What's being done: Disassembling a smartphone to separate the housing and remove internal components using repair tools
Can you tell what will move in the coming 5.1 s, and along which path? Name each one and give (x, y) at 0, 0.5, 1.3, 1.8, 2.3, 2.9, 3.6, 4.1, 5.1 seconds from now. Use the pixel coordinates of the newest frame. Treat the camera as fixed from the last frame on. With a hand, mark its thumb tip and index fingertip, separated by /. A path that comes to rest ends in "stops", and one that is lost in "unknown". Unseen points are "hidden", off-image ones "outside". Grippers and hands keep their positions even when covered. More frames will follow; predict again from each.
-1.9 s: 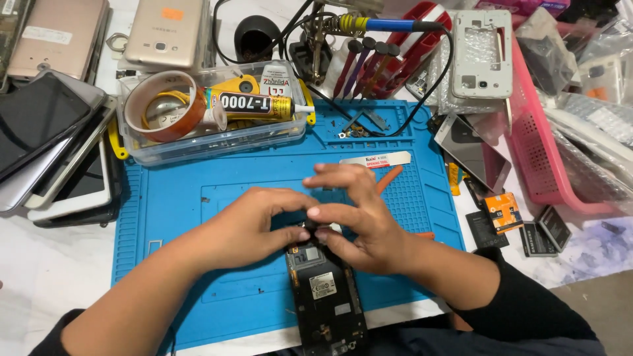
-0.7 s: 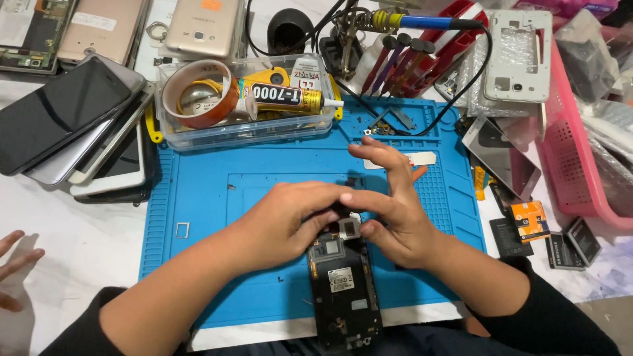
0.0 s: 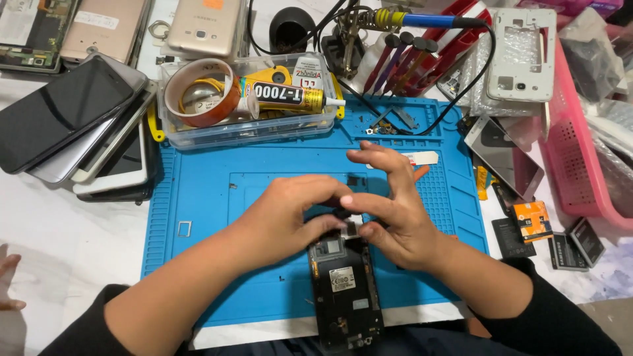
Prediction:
left hand: (342, 223)/(350, 210) (346, 236)/(356, 191) (333, 217)/(360, 168) (325, 210)/(330, 199) (324, 224)/(322, 220) (323, 219)/(321, 216) (320, 222)/(320, 217) stops
right hand: (366, 230)/(344, 203) (353, 235)/(342, 210) (364, 219)/(351, 193) (354, 218)/(357, 193) (356, 215)/(360, 186) (344, 227)/(350, 196) (344, 214)/(345, 186) (346, 212)/(354, 180) (344, 221)/(349, 196)

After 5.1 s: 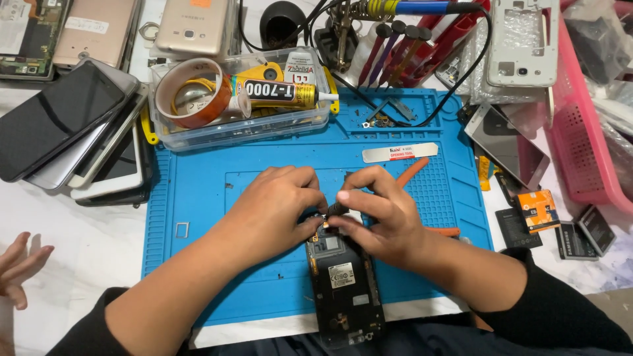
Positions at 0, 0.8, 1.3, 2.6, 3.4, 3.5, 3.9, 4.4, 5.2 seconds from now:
black precision screwdriver: (339, 208) (349, 196) (371, 186) (377, 188) (375, 192) (375, 192) (370, 197) (369, 208) (367, 204)
left hand: (316, 222)/(315, 212) (320, 218)/(315, 212) (324, 216)/(321, 210) (331, 215)/(320, 210) (321, 209)/(321, 216) (320, 208)/(321, 217) (320, 207)/(322, 214) (324, 209)/(321, 217) (324, 212)/(321, 213)
right hand: (336, 217)/(338, 192) (345, 204)/(353, 175) (372, 195)/(392, 157) (365, 200)/(376, 159) (362, 203)/(372, 167) (360, 203)/(373, 168) (357, 203)/(367, 175) (357, 207)/(353, 198) (353, 230)/(359, 203)

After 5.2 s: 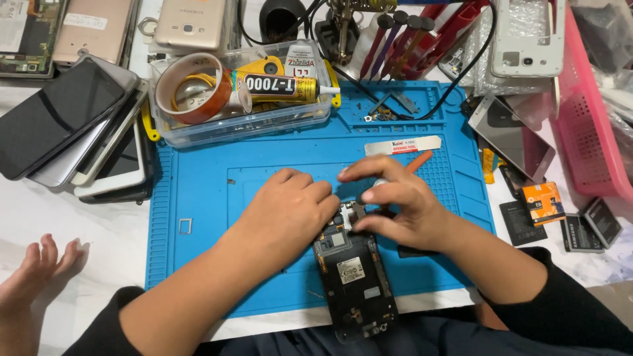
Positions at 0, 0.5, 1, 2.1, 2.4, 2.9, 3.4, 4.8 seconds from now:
black precision screwdriver: (368, 198) (368, 192) (370, 197) (370, 198) (364, 208) (384, 190) (380, 185) (376, 196)
opened black smartphone: (352, 271) (352, 272) (353, 270) (354, 270) (355, 271) (364, 272) (368, 263) (365, 267)
left hand: (325, 207)/(321, 208) (323, 206)/(323, 209) (324, 207)/(322, 210) (327, 206)/(319, 210) (350, 215)/(355, 187) (378, 209)/(362, 192) (378, 196)/(366, 191) (370, 204)/(368, 193)
right hand: (354, 225)/(359, 197) (363, 204)/(364, 180) (363, 208)/(361, 199) (361, 201)/(361, 194) (362, 228)/(358, 202) (389, 198)/(379, 176) (388, 198)/(372, 189) (384, 213)/(360, 204)

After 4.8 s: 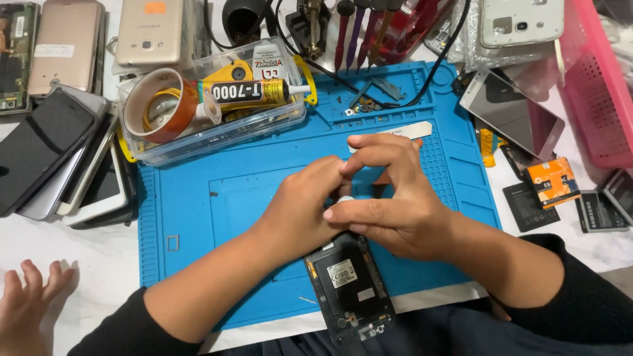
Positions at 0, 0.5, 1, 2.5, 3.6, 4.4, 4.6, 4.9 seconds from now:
black precision screwdriver: (342, 204) (349, 195) (341, 203) (343, 202) (345, 196) (369, 167) (362, 171) (363, 173)
left hand: (348, 208)/(343, 197) (352, 201)/(352, 191) (336, 205)/(361, 202) (349, 220)/(374, 192) (291, 187)/(325, 178) (285, 177)/(290, 178) (288, 180)/(290, 181) (276, 175)/(280, 177)
right hand: (350, 222)/(327, 213) (357, 208)/(334, 200) (355, 214)/(331, 209) (356, 208)/(333, 199) (347, 205)/(339, 185) (369, 178)/(387, 128) (362, 185)/(376, 139) (363, 186)/(378, 140)

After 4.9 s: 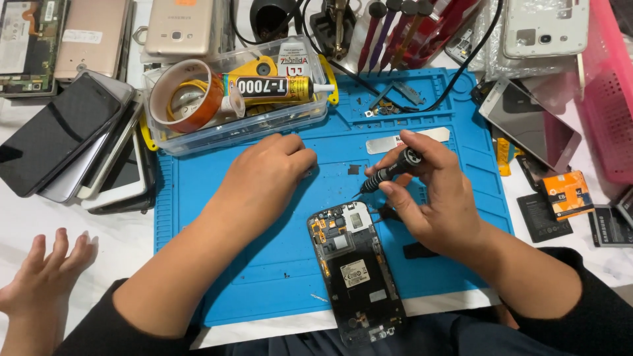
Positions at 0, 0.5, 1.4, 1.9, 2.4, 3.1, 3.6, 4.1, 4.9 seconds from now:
black precision screwdriver: (387, 172) (349, 210) (338, 207) (334, 205) (332, 204) (336, 203) (333, 205) stops
left hand: (295, 170)/(298, 172) (310, 176)/(310, 173) (316, 209)/(320, 210) (316, 210)/(315, 215) (318, 209)/(317, 216) (316, 212)/(323, 211) (314, 214)/(314, 214) (342, 244)/(318, 205) (282, 209)/(351, 168)
right hand: (385, 185)/(405, 139) (351, 218)/(362, 193) (326, 219)/(322, 209) (329, 216)/(316, 203) (330, 214)/(320, 198) (336, 208)/(334, 180) (331, 212)/(325, 188) (337, 231)/(324, 209) (345, 223)/(329, 196)

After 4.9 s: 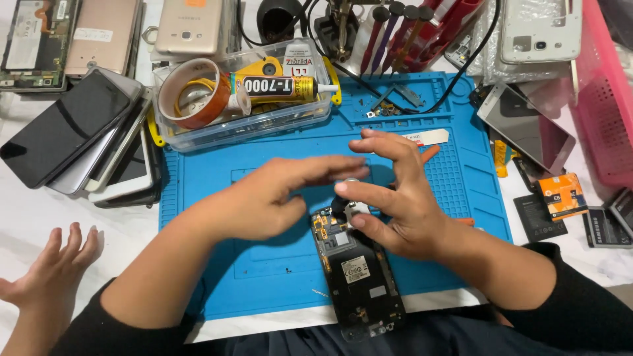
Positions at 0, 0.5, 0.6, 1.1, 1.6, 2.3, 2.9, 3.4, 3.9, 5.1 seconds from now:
black precision screwdriver: (342, 200) (342, 203) (344, 200) (347, 199) (344, 199) (327, 202) (323, 203) (317, 220) hidden (404, 145)
left hand: (294, 202)/(361, 163) (292, 201)/(348, 194) (281, 185)/(317, 185) (275, 187)/(314, 186) (320, 200)/(329, 201) (297, 223)/(302, 212) (301, 221)/(304, 212) (301, 217)/(301, 215) (297, 221)/(298, 215) (311, 216)/(305, 219)
right hand: (355, 217)/(340, 190) (358, 220)/(337, 194) (359, 218)/(341, 190) (346, 223)/(348, 185) (346, 204)/(343, 177) (321, 212)/(321, 177) (319, 211)/(319, 179) (319, 220)/(299, 230) (314, 226)/(291, 230) (396, 162)/(426, 119)

